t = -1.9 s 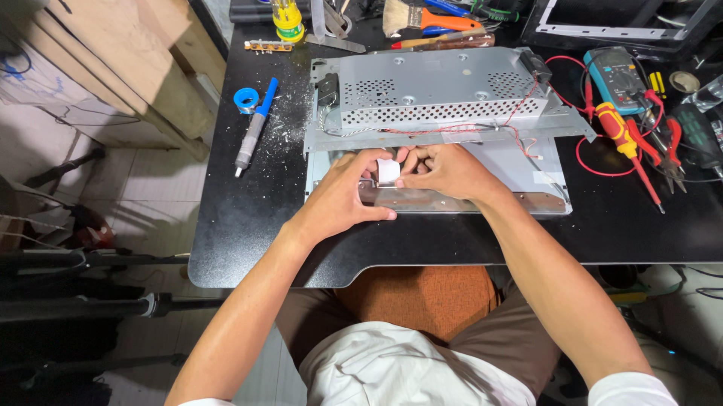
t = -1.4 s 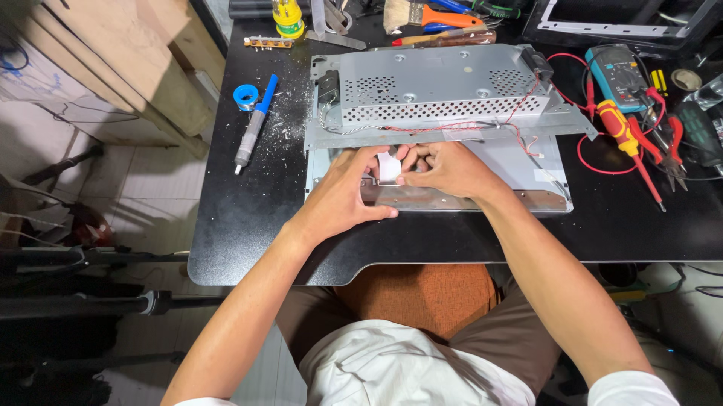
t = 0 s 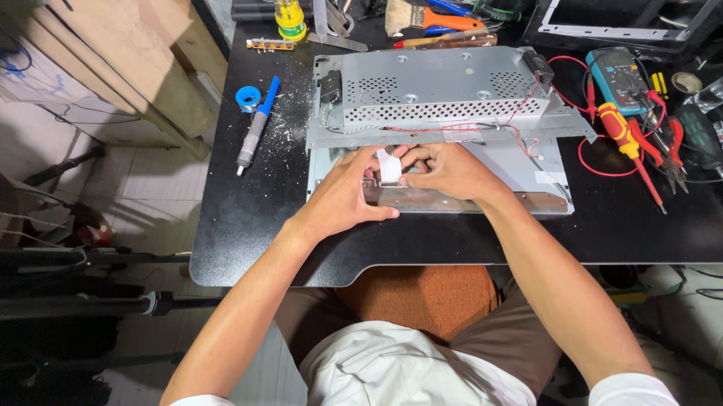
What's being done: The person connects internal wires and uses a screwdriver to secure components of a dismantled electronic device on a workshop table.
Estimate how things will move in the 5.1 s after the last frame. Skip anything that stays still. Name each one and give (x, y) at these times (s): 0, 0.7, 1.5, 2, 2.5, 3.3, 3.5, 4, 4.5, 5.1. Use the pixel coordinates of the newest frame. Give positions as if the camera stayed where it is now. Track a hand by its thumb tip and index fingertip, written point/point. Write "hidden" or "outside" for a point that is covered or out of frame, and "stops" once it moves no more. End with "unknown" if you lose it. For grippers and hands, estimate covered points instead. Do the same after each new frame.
perforated metal chassis cover: (437, 95) (437, 95) (437, 95) (437, 95) (436, 96) (434, 101) (437, 103) (431, 105) (432, 109) (431, 114)
white flat ribbon cable: (390, 168) (389, 169) (391, 169) (390, 169) (390, 169) (391, 171) (402, 184) stops
left hand: (395, 218)/(387, 143) (394, 217)/(379, 141) (395, 218)/(380, 142) (395, 219)/(382, 144) (393, 193)/(375, 151) (346, 157)/(343, 135) (345, 157)/(338, 131) (349, 164)/(337, 146) (357, 171)/(313, 125) (358, 188)/(326, 124)
right hand: (403, 182)/(400, 173) (403, 183)/(398, 173) (403, 184)/(400, 174) (403, 183)/(398, 174) (401, 183)/(392, 159) (404, 192)/(394, 158) (424, 217)/(417, 177) (574, 85)/(570, 106) (546, 105)/(544, 102) (551, 117)/(552, 107)

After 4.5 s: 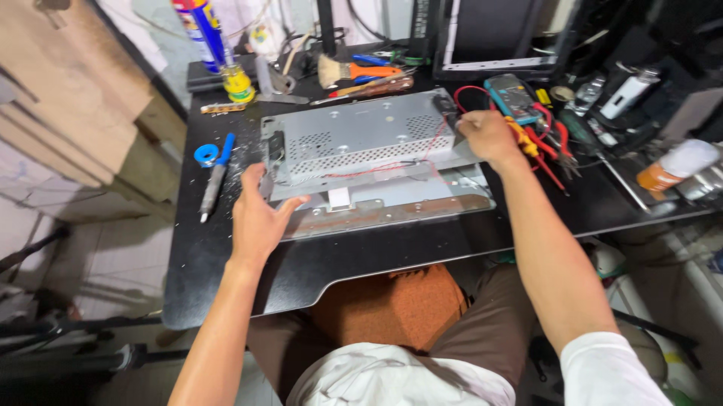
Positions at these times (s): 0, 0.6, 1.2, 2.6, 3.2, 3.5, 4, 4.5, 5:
left hand: (306, 200)/(262, 166) (310, 215)/(273, 164) (311, 216)/(272, 162) (308, 217)/(269, 160) (306, 216)/(271, 163) (307, 218)/(273, 164) (306, 217)/(273, 163) (314, 217)/(277, 165) (364, 216)/(352, 162)
right hand: (460, 125)/(459, 123) (464, 134)/(465, 126) (465, 138)/(465, 129) (464, 143)/(463, 135) (466, 142)/(466, 132) (466, 142)/(467, 132) (466, 138)/(463, 130) stops

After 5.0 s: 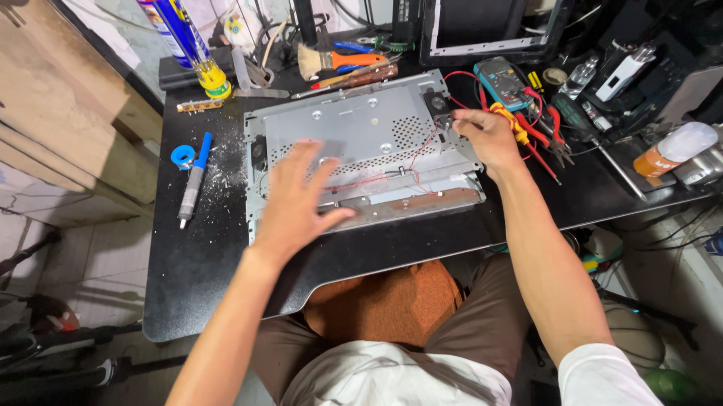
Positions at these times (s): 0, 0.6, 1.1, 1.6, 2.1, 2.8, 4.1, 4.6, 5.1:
left hand: (351, 218)/(334, 162) (389, 185)/(403, 139) (385, 174)/(402, 141) (381, 174)/(402, 143) (381, 173)/(402, 140) (383, 171)/(402, 140) stops
right hand: (456, 125)/(454, 114) (468, 125)/(458, 114) (448, 138)/(443, 112) (448, 111)/(437, 103) (441, 125)/(435, 104) (443, 124)/(433, 104) (457, 137)/(441, 121) (436, 123)/(432, 109) (448, 113)/(435, 103)

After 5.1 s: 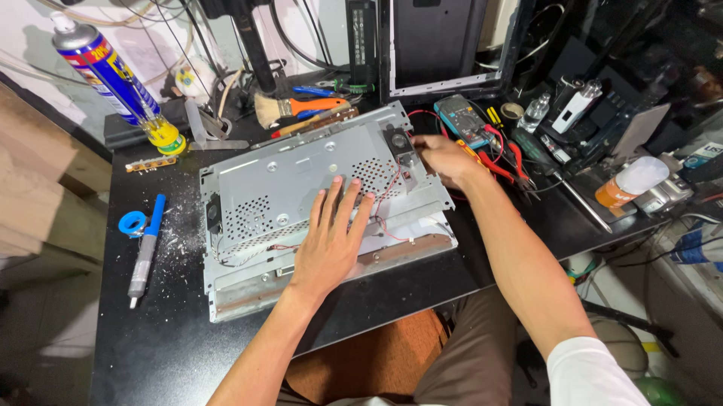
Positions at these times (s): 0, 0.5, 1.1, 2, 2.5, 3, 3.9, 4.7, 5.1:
small black speaker: (398, 141) (401, 135) (362, 139) (364, 156) stops
right hand: (415, 155)/(401, 146) (395, 143)/(403, 122) (359, 131)/(362, 124) (418, 177)/(404, 158) (397, 151)/(394, 150) (398, 151)/(389, 149) (425, 176)/(413, 165) (426, 149)/(409, 171) (429, 168)/(419, 169)

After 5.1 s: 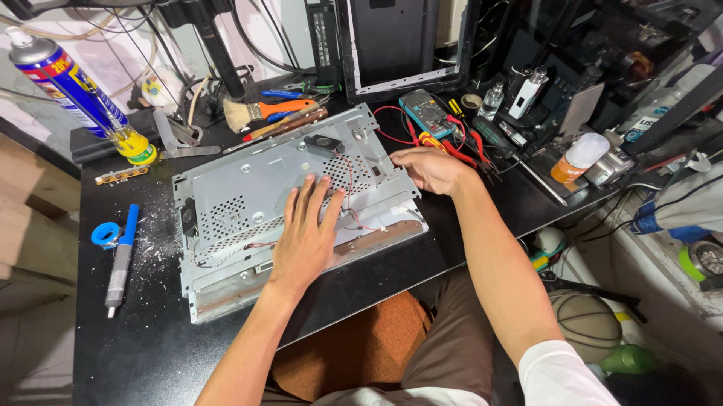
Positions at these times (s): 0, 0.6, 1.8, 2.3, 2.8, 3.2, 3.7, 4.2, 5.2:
left hand: (329, 222)/(340, 190) (331, 228)/(341, 192) (343, 235)/(342, 201) (341, 241)/(346, 201) (340, 241)/(344, 202) (342, 240)/(344, 201) (342, 239)/(344, 200) (341, 240)/(345, 200) (342, 237)/(344, 207)
right hand: (398, 158)/(389, 160) (392, 155)/(381, 157) (385, 162)/(383, 159) (386, 164)/(385, 161) (360, 145)/(359, 136) (359, 141)/(360, 142) (361, 147)/(362, 143) (359, 138)/(360, 140) (384, 125)/(383, 126)

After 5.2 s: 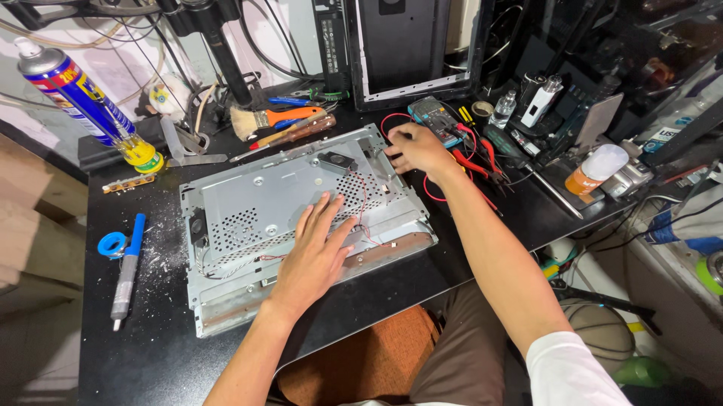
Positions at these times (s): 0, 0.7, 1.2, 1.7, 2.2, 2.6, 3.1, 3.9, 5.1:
right hand: (394, 134)/(392, 135) (385, 124)/(384, 131) (382, 118)/(383, 136) (397, 121)/(384, 134) (396, 117)/(383, 137) (393, 121)/(381, 139) (390, 127)/(386, 143) (379, 126)/(378, 133) (380, 134)/(382, 136)

